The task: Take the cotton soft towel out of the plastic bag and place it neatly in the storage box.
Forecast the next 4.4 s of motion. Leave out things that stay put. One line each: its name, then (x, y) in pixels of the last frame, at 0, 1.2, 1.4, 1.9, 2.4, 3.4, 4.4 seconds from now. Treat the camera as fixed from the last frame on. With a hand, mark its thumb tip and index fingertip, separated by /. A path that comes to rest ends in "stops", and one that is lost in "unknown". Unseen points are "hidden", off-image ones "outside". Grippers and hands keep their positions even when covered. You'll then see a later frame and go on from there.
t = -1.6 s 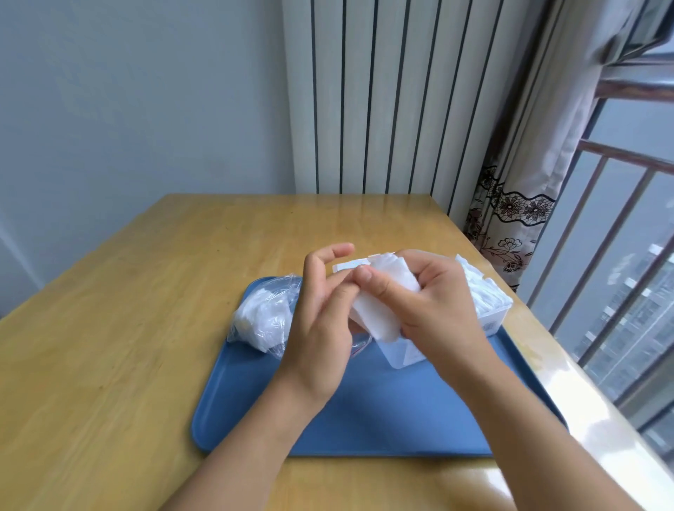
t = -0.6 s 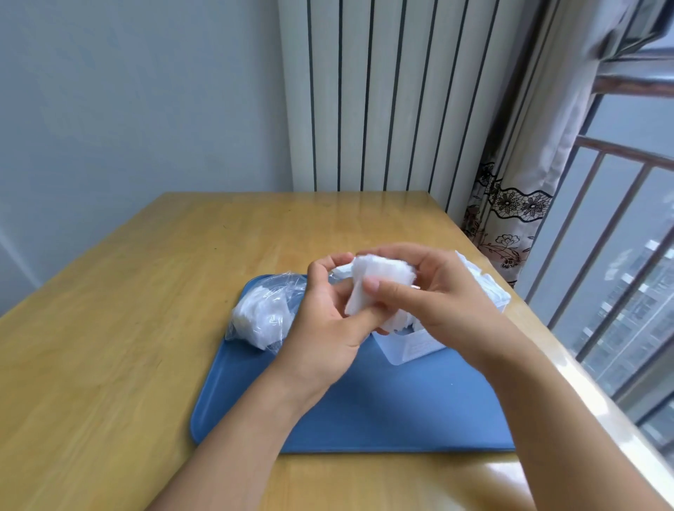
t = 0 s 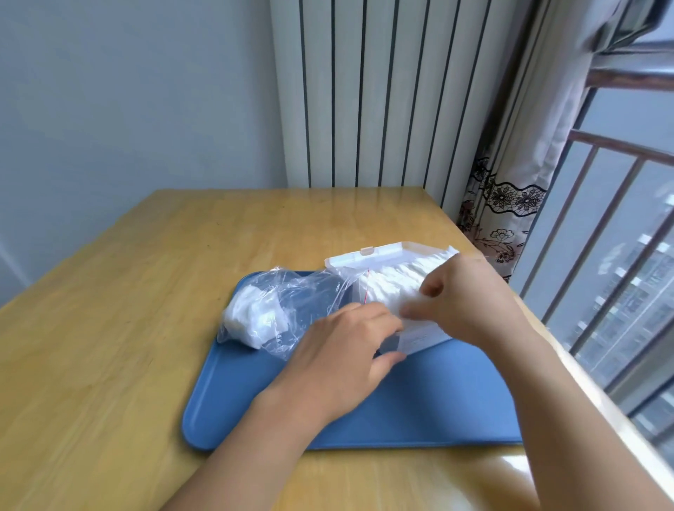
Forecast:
clear plastic bag: (284, 310) (284, 310) (285, 323) (313, 312) (318, 324) (307, 289) (307, 289)
stack of white cotton towels: (259, 317) (259, 317) (269, 326) (304, 324) (303, 333) (358, 251) (331, 268)
left hand: (409, 347)/(407, 326) (258, 263)/(233, 263) (286, 277)/(265, 304) (302, 264)/(309, 280) (298, 263)/(301, 290) (286, 228)/(279, 212) (326, 260)/(340, 262)
right hand: (407, 310)/(451, 312) (361, 323)/(344, 332) (332, 337)/(345, 356) (331, 315)/(340, 301) (311, 331)/(310, 334) (380, 265)/(363, 236) (344, 261)/(342, 222)

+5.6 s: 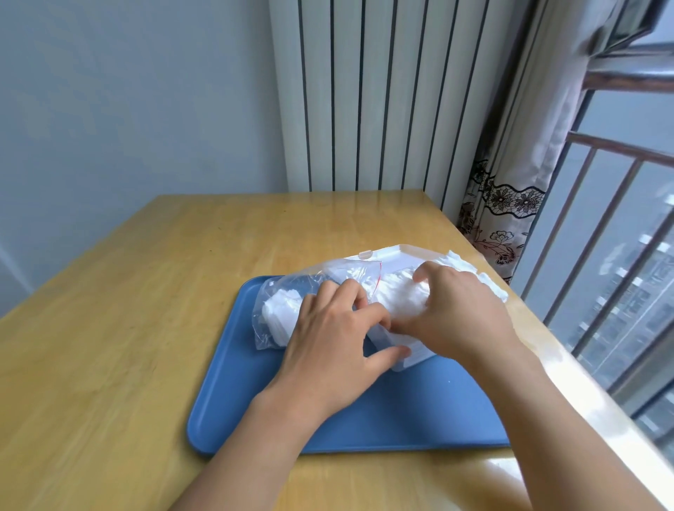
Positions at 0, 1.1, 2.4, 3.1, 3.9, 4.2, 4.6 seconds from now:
clear plastic bag: (307, 295) (307, 295) (311, 279) (292, 307) (267, 302) stops
plastic storage box with hinged lid: (430, 310) (430, 310) (430, 310) (430, 310) (407, 308) (408, 296) (393, 304)
stack of white cotton towels: (282, 315) (282, 315) (380, 256) (392, 302) (390, 300) hidden hidden
left hand: (413, 348)/(389, 329) (268, 260)/(247, 241) (257, 256)/(271, 267) (259, 286)/(237, 312) (410, 348)/(386, 284) (382, 336)/(364, 292) (381, 297)/(356, 258)
right hand: (378, 318)/(415, 281) (387, 279)/(373, 285) (385, 262)/(378, 246) (391, 308)/(407, 301) (395, 282)/(393, 292) (373, 320)/(385, 340) (399, 275)/(417, 249)

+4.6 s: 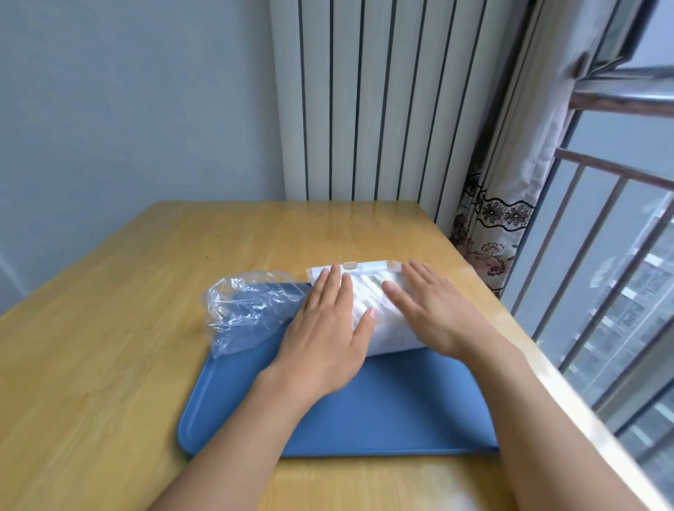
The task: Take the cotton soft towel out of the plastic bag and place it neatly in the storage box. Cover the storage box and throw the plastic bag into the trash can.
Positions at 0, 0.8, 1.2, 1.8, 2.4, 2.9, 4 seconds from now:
clear plastic bag: (251, 310) (251, 310) (251, 310) (251, 310) (251, 310) (266, 292) outside
plastic storage box with hinged lid: (381, 313) (381, 312) (373, 315) (367, 315) (360, 314) (350, 306) hidden
left hand: (370, 305)/(347, 267) (335, 283)/(335, 256) (270, 252)/(296, 256) (345, 296)/(352, 277) (348, 298)/(354, 271) (255, 256)/(262, 261) outside
right hand: (388, 285)/(407, 260) (446, 263)/(430, 272) (433, 283)/(413, 264) (375, 296)/(373, 273) (361, 295)/(355, 273) (354, 275)/(356, 261) outside

